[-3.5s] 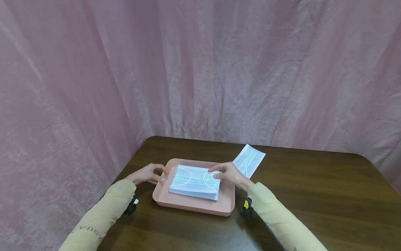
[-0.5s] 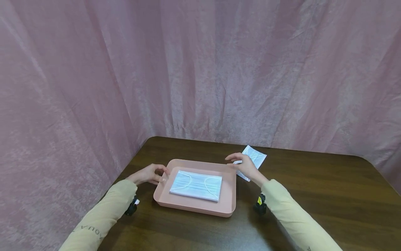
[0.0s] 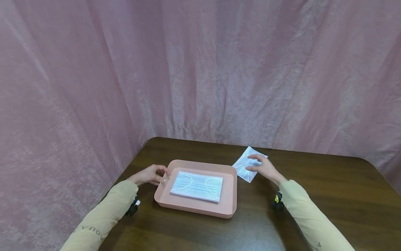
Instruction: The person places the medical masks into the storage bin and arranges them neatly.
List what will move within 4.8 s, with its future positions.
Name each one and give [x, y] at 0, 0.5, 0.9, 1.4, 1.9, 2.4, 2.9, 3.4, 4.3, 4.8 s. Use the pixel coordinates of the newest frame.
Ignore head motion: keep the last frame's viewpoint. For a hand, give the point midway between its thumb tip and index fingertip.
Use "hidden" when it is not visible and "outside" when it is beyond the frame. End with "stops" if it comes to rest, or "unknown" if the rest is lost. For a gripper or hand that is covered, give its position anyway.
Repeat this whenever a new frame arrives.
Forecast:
light blue medical mask: [249, 164] [250, 165] [250, 164] [248, 165] [248, 166] [248, 167] [248, 166] [253, 166] [261, 173] [265, 163]

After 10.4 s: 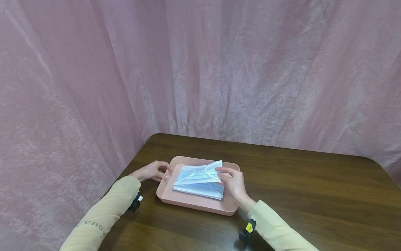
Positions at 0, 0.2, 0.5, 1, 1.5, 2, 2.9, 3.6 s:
right hand: [215, 171] [215, 174] [215, 179] [216, 180] [216, 181] [217, 183] [221, 178] [235, 170]

